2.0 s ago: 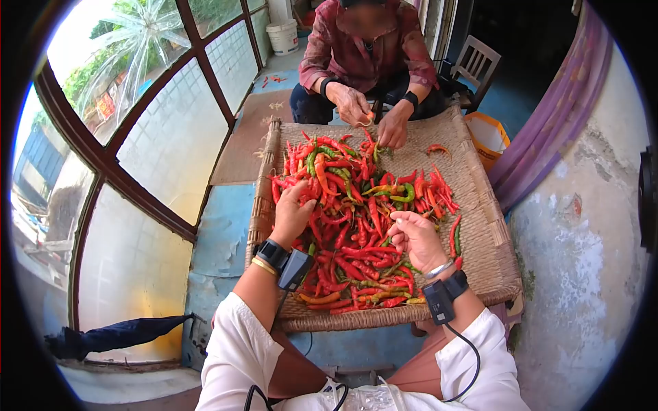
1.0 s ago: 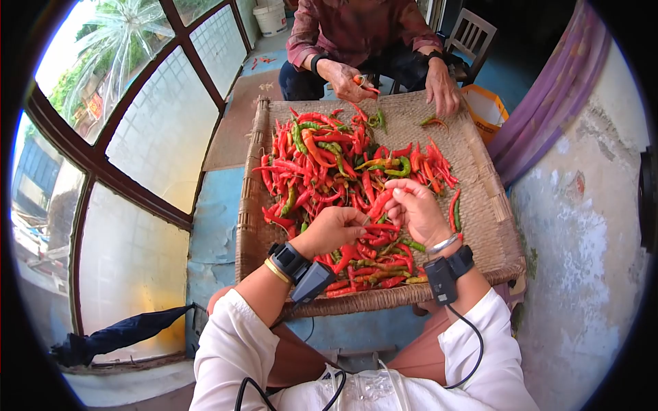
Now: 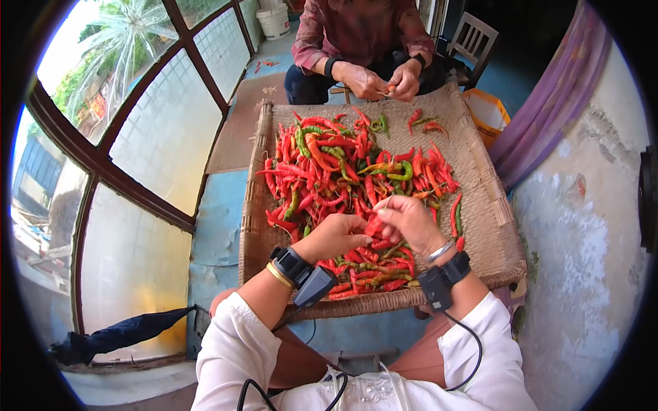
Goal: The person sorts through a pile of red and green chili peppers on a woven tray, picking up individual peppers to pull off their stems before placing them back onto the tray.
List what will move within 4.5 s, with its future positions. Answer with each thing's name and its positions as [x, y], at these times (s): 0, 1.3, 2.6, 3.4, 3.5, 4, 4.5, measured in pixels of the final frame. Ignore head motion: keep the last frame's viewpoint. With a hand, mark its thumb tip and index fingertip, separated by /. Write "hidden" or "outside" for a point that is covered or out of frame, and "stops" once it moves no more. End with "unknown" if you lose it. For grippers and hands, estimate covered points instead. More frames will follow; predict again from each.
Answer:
red chili pepper: hidden hidden hidden hidden hidden [366, 220] [399, 175]
left hand: [367, 240]/[369, 233] [364, 228]/[364, 226] [363, 241]/[364, 233] [350, 248]/[357, 237] [351, 250]/[359, 237] [360, 230]/[359, 227] [348, 238]/[350, 231]
right hand: [381, 211]/[376, 211] [375, 216]/[369, 202] [377, 224]/[371, 215] [417, 179]/[405, 184] [403, 186]/[391, 191] [375, 213]/[370, 211] [430, 173]/[426, 173]

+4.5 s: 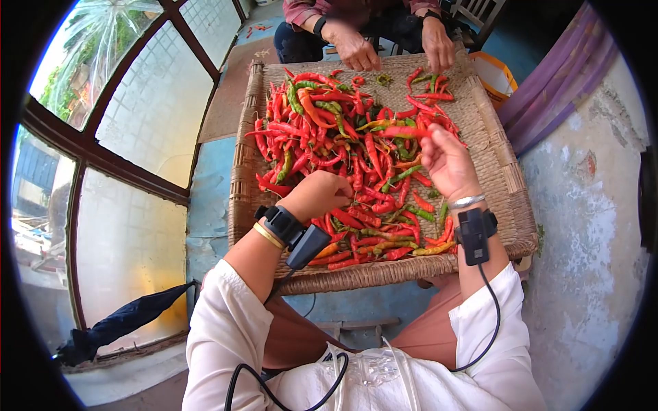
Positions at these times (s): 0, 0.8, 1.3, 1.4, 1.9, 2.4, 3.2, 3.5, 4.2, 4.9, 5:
red chili pepper: hidden [375, 194] [390, 156] [408, 127] hidden hidden hidden hidden hidden hidden hidden
red chili pepper: hidden hidden hidden hidden [364, 194] [371, 173] hidden hidden hidden hidden hidden
left hand: [347, 202]/[349, 194] [353, 194]/[354, 192] [344, 177]/[343, 175] [340, 185]/[339, 180] [352, 202]/[350, 200] [360, 195]/[360, 187] [348, 211]/[355, 197] [356, 194]/[354, 187] [349, 156]/[355, 162] [364, 196]/[363, 179] [366, 193]/[367, 183]
right hand: [439, 130]/[434, 130] [381, 166]/[370, 168] [414, 144]/[409, 146] [432, 134]/[425, 136] [375, 174]/[370, 170] [387, 163]/[381, 166] [391, 164]/[382, 165] [383, 171]/[375, 170] [372, 183]/[369, 192] [392, 161]/[382, 165] [388, 163]/[378, 166]

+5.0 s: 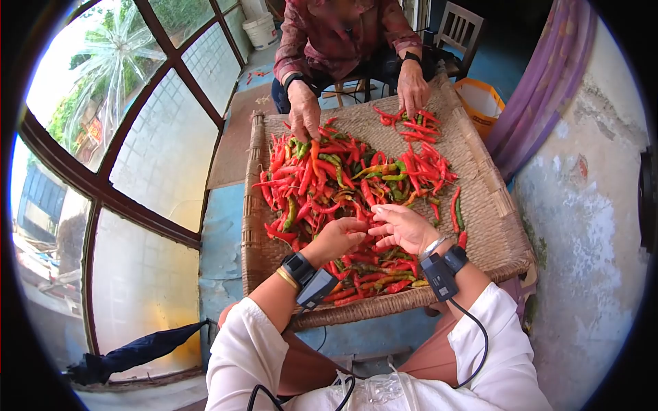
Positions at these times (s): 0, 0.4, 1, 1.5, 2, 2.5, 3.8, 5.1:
red chili pepper: hidden [370, 225] [395, 165] hidden hidden hidden hidden hidden
red chili pepper: hidden hidden hidden hidden hidden [324, 194] [406, 155] hidden
left hand: [363, 234]/[364, 225] [360, 224]/[368, 217] [330, 206]/[327, 195] [304, 203]/[284, 170] [300, 200]/[296, 176] [320, 205]/[313, 190] [350, 226]/[347, 226] [361, 243]/[360, 239]
right hand: [380, 207]/[372, 209] [364, 234]/[360, 218] [424, 170]/[413, 168] [404, 188]/[394, 189] [398, 193]/[388, 194] [387, 201]/[380, 201] [429, 163]/[420, 162] [387, 200]/[383, 202]

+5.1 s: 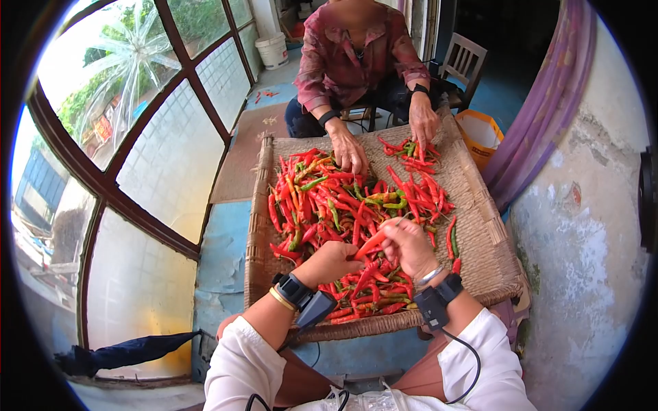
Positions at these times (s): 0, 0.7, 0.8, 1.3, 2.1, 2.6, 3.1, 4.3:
left hand: [361, 265]/[360, 262] [325, 234]/[321, 229] [328, 237]/[326, 229] [347, 237]/[348, 231] [334, 240]/[335, 234] [366, 256]/[369, 252] [364, 253]/[365, 243] [338, 265]/[343, 255]
right hand: [388, 226]/[384, 228] [412, 209]/[404, 208] [396, 217]/[388, 217] [367, 246]/[364, 237] [365, 254]/[362, 248] [367, 251]/[358, 233] [377, 233]/[366, 239] [387, 226]/[381, 223]

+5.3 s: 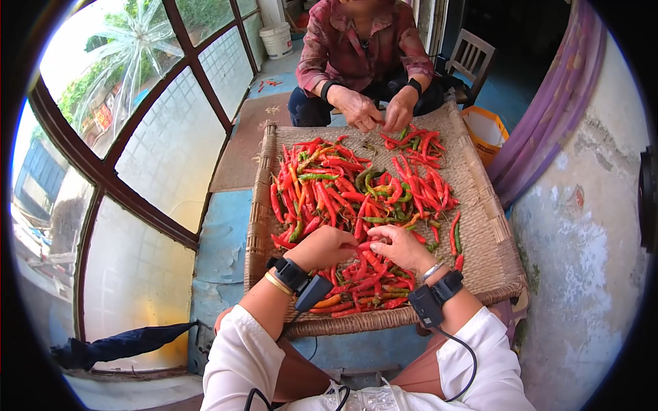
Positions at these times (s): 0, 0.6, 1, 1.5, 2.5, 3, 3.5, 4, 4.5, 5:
thick red chili pepper: [366, 246] [381, 227] [388, 209] hidden hidden hidden hidden hidden hidden hidden
red chili pepper: hidden [370, 230] [344, 211] [368, 227] hidden hidden hidden hidden hidden hidden
red chili pepper: hidden hidden hidden hidden hidden [363, 236] [376, 239] hidden hidden hidden
left hand: [351, 255]/[354, 246] [362, 231]/[370, 229] [338, 213]/[344, 217] [360, 230]/[363, 238] [321, 231]/[314, 225] [364, 251]/[367, 221] [365, 251]/[364, 243] [323, 219]/[322, 201] [336, 227]/[337, 210] [361, 231]/[365, 225]
right hand: [372, 243]/[371, 234] [392, 219]/[388, 219] [417, 200]/[414, 201] [377, 233]/[370, 229] [390, 222]/[382, 221] [371, 240]/[365, 237] [388, 227]/[385, 228] [417, 202]/[406, 201] [397, 211]/[389, 212] [389, 220]/[381, 221]

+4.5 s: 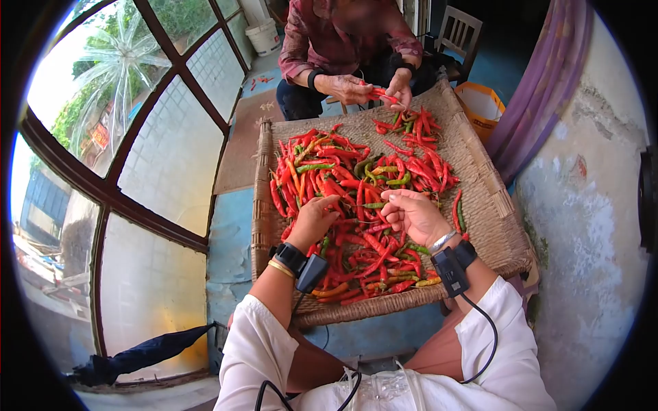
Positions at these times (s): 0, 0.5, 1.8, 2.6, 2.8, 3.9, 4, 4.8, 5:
long orange-red chili pepper: hidden hidden hidden hidden hidden [359, 223] [366, 226] [391, 181] [415, 159]
left hand: [337, 216]/[336, 199] [360, 218]/[364, 212] [342, 233]/[345, 217] [323, 211]/[321, 206] [321, 220]/[318, 212] [353, 226]/[353, 218] [359, 228]/[360, 219] [339, 210]/[338, 207] [332, 201]/[333, 198]
right hand: [393, 195]/[386, 196] [387, 205]/[379, 206] [393, 200]/[384, 200] [389, 203]/[383, 196] [414, 178]/[408, 177] [361, 233]/[356, 222] [358, 231]/[353, 221] [427, 163]/[416, 167] [451, 152]/[440, 151]

